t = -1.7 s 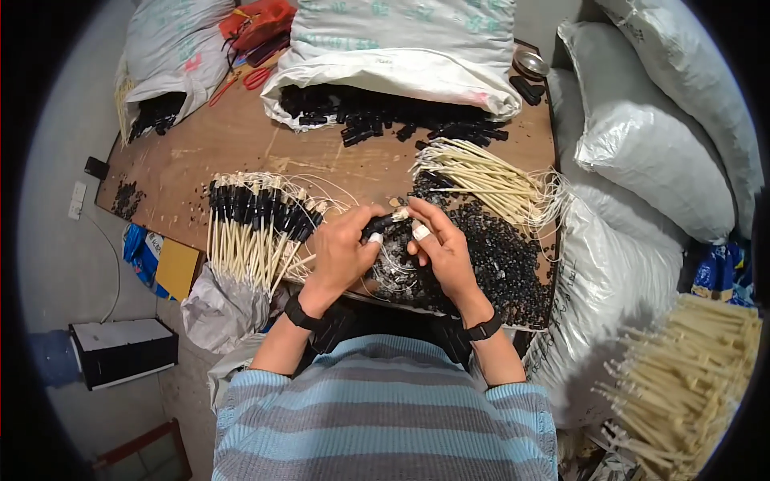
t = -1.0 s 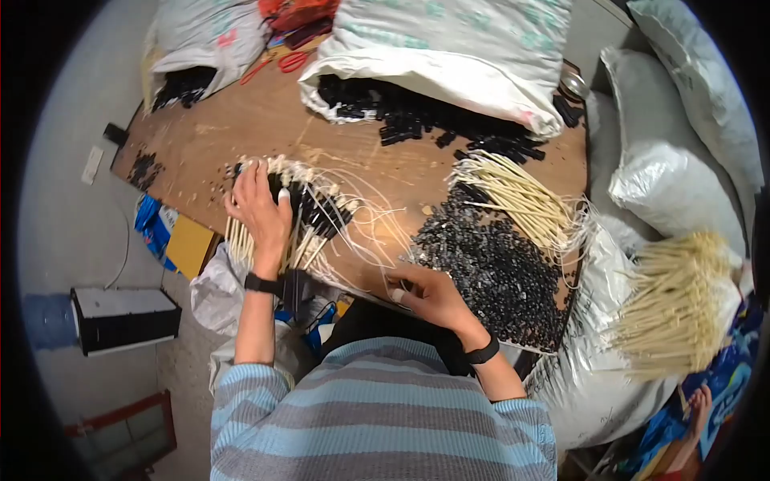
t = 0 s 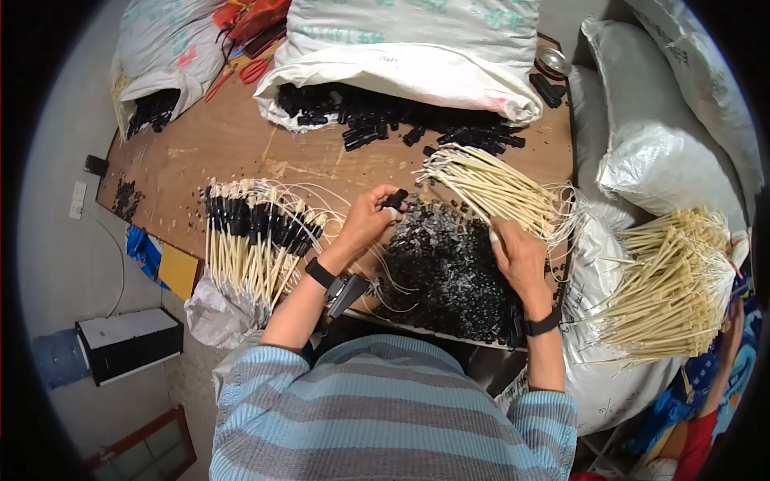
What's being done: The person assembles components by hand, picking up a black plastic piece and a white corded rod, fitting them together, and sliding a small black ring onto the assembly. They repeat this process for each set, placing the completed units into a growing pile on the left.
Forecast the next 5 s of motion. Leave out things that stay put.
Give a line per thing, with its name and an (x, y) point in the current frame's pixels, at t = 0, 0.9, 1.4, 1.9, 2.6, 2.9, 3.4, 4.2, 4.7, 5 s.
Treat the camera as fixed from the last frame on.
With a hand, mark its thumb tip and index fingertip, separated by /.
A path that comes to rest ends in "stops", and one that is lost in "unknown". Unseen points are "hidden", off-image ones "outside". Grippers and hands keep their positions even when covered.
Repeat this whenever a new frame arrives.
cream corded rod: (472, 204) (440, 257) (414, 264) (409, 237) (364, 259) (374, 262) (375, 261) (411, 264) (424, 261) (408, 257)
black plastic sleeve: (395, 200) (393, 234) (399, 239) (405, 243) (415, 258) (414, 263) (405, 264) (435, 266) (439, 262) (441, 260)
left hand: (392, 211)/(402, 192) (389, 238)/(393, 228) (417, 273)/(438, 258) (412, 256)/(416, 246) (402, 266)/(423, 250) (412, 274)/(425, 256) (409, 269)/(414, 262) (395, 209)/(407, 199) (387, 197)/(397, 184) (380, 208)/(381, 199)
right hand: (498, 236)/(497, 227) (473, 259)/(470, 248) (447, 254)/(449, 226) (421, 277)/(423, 265) (435, 269)/(433, 261) (435, 269)/(432, 261) (429, 268)/(429, 262) (444, 259)/(447, 255) (457, 252)/(459, 253) (452, 254)/(448, 257)

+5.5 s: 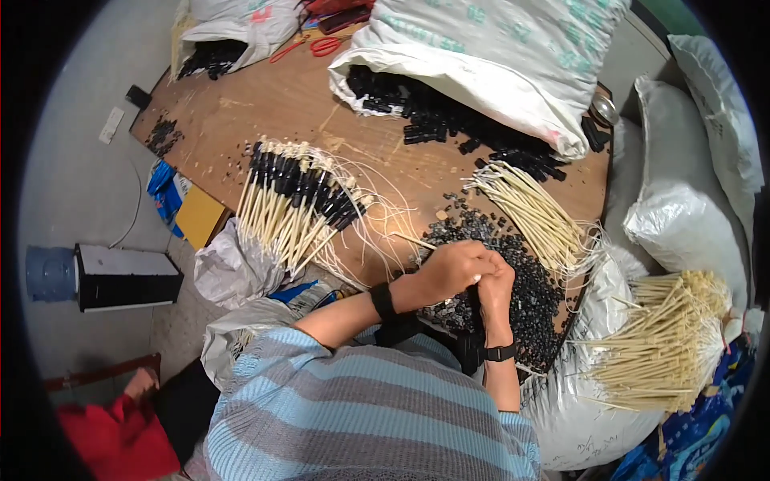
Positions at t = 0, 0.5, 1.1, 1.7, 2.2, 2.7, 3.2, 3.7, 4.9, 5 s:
cream corded rod: (433, 248) (460, 261) (441, 257) (376, 238) hidden hidden hidden hidden hidden hidden
black plastic sleeve: (464, 262) (458, 258) (454, 260) (415, 240) hidden hidden hidden hidden hidden hidden
bundle of rods with black fittings: (295, 201) (295, 201) (295, 201) (295, 201) (297, 196) (299, 193) (275, 186) stops
left hand: (474, 268)/(490, 265) (453, 256)/(462, 250) (445, 264)/(465, 252) (396, 244)/(405, 229) (261, 163)/(258, 146) (255, 157)/(258, 142) (376, 156)/(395, 135) (487, 151)/(486, 125) (455, 258)/(479, 257) (444, 257)/(466, 254)
right hand: (478, 259)/(472, 257) (467, 261)/(470, 254) (476, 279)/(471, 261) (425, 247)/(435, 227) (351, 247)/(376, 205) (326, 219)/(351, 193) (401, 210)/(434, 176) (536, 224)/(557, 208) (526, 260)/(531, 251) (524, 259)/(525, 253)

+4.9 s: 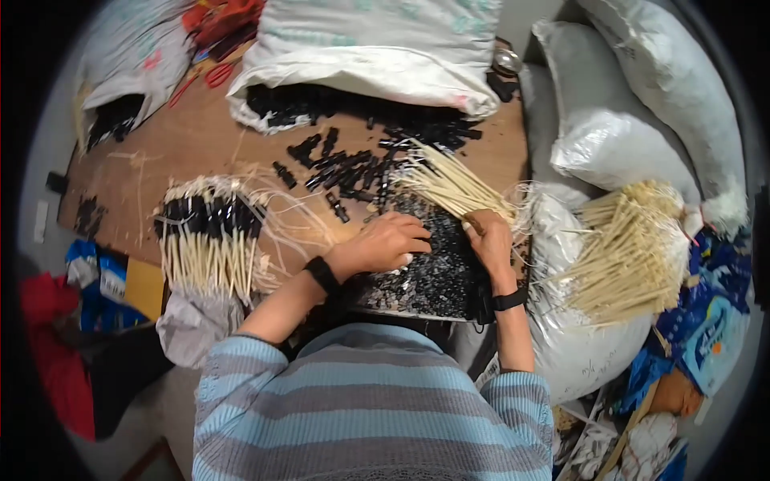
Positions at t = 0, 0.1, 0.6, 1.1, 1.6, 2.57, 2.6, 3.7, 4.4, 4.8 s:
cream corded rod: hidden hidden (436, 194) (404, 210) (404, 220) (391, 233) (392, 237) (352, 253) (345, 266) (337, 258)
black plastic sleeve: hidden hidden (339, 208) (339, 208) (339, 208) (349, 220) (349, 222) (371, 244) (384, 259) (368, 252)
left hand: (401, 246)/(422, 238) (389, 248)/(410, 239) (319, 240)/(330, 216) (323, 231)/(332, 207) (358, 259)/(377, 245) (344, 228)/(358, 206) (345, 229)/(360, 208) (369, 256)/(372, 236) (374, 264)/(388, 246) (371, 256)/(378, 241)
right hand: (469, 226)/(471, 216) (466, 226)/(466, 219) (466, 218)/(469, 213) (438, 245)/(432, 232) (431, 255)/(425, 243) (421, 264)/(414, 244) (420, 264)/(413, 244) (400, 261)/(399, 253) (402, 261)/(396, 252) (394, 252)/(390, 245)

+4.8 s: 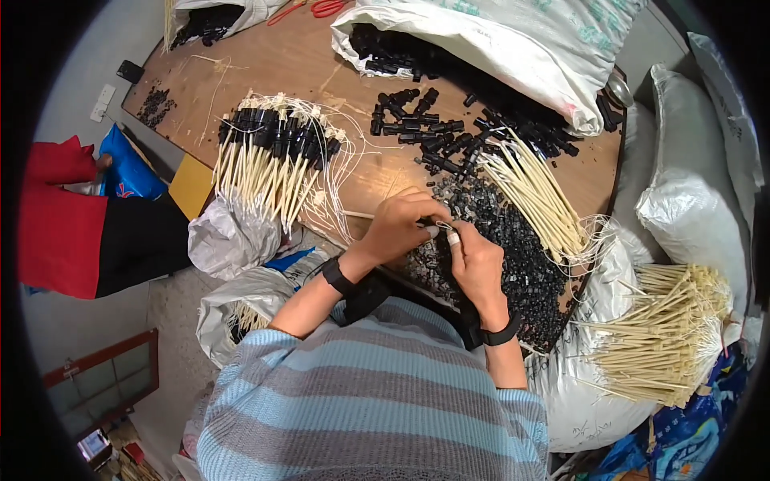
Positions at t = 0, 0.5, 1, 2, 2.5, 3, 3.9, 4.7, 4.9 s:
cream corded rod: (395, 220) (401, 258) (428, 238) (417, 234) (405, 227) (313, 186) (320, 191) stops
black plastic sleeve: (430, 224) (433, 253) (454, 242) (448, 237) (451, 232) (409, 210) (336, 176) stops
cream corded rod: hidden hidden hidden hidden hidden hidden (510, 201) (455, 222) (452, 229)
black plastic sleeve: hidden hidden hidden hidden hidden hidden (418, 189) (425, 201) (435, 216)
left hand: (429, 230)/(443, 217) (410, 228)/(417, 214) (419, 208)/(423, 199) (440, 235)/(456, 219) (433, 234)/(443, 224) (352, 170)/(349, 145) (412, 198)/(423, 182) (413, 201)/(432, 193) (424, 206)/(440, 201)
right hand: (454, 235)/(453, 226) (448, 250)/(445, 243) (465, 236)/(461, 240) (474, 231)/(469, 228) (451, 238)/(462, 234) (446, 243)/(451, 222) (527, 232)/(535, 228) (481, 248)/(479, 234) (478, 247)/(483, 223)

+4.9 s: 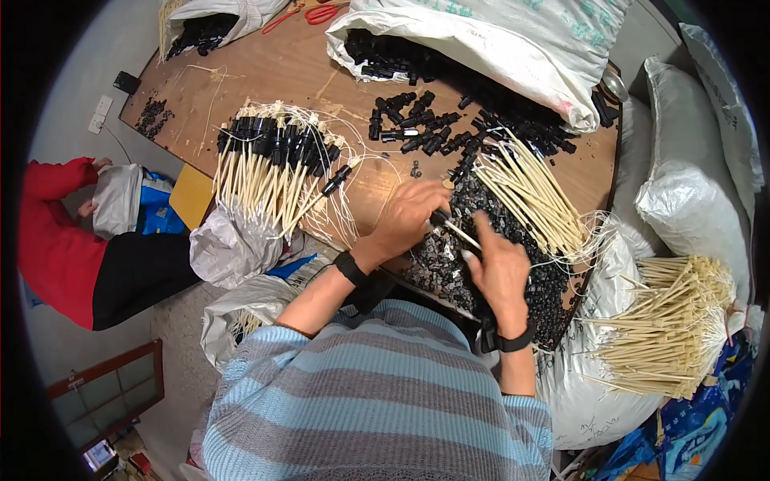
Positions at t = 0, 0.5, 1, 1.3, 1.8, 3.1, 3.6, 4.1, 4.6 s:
cream corded rod: (455, 230) (385, 209) (398, 222) (398, 227) (403, 231) (399, 230) (403, 232) (420, 239) (416, 230)
black plastic sleeve: (437, 218) (405, 195) (434, 222) (441, 231) hidden hidden hidden (448, 238) hidden
left hand: (426, 208)/(442, 202) (412, 208)/(416, 199) (419, 228)/(438, 211) (428, 232)/(447, 224) (434, 234)/(444, 227) (430, 232)/(435, 228) (433, 232)/(437, 227) (388, 169)/(399, 155) (460, 239)/(471, 234)
right hand: (481, 248)/(485, 223) (486, 252)/(488, 257) (465, 240)/(463, 232) (460, 241)/(460, 233) (455, 239)/(454, 229) (448, 240)/(444, 232) (449, 235)/(445, 229) (465, 237)/(462, 235) (461, 233)/(454, 227)

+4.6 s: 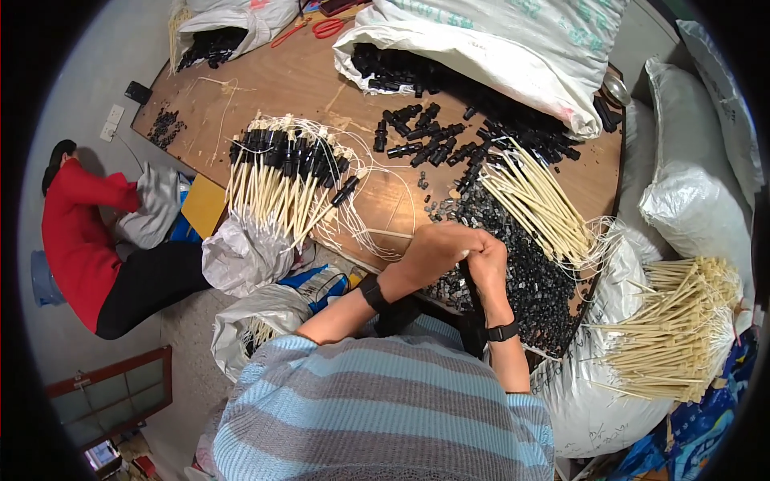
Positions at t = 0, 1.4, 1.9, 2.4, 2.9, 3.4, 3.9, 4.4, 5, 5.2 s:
cream corded rod: (421, 239) (413, 226) (409, 232) (412, 235) (419, 233) (421, 228) (402, 233) (406, 236) (321, 200) hidden
left hand: (464, 247)/(474, 241) (446, 227)/(451, 223) (446, 226)/(451, 223) (445, 232)/(453, 226) (451, 244)/(464, 239) (446, 233)/(459, 222) (444, 226)/(453, 220) (441, 244)/(456, 232) (357, 179)/(353, 154) (414, 172)/(420, 152)
right hand: (465, 241)/(458, 236) (464, 239)/(464, 234) (458, 242)/(462, 240) (458, 245)/(461, 243) (465, 239)/(468, 241) (468, 240)/(472, 237) (457, 251)/(461, 235) (466, 252)/(468, 240) (456, 328)/(455, 287) outside

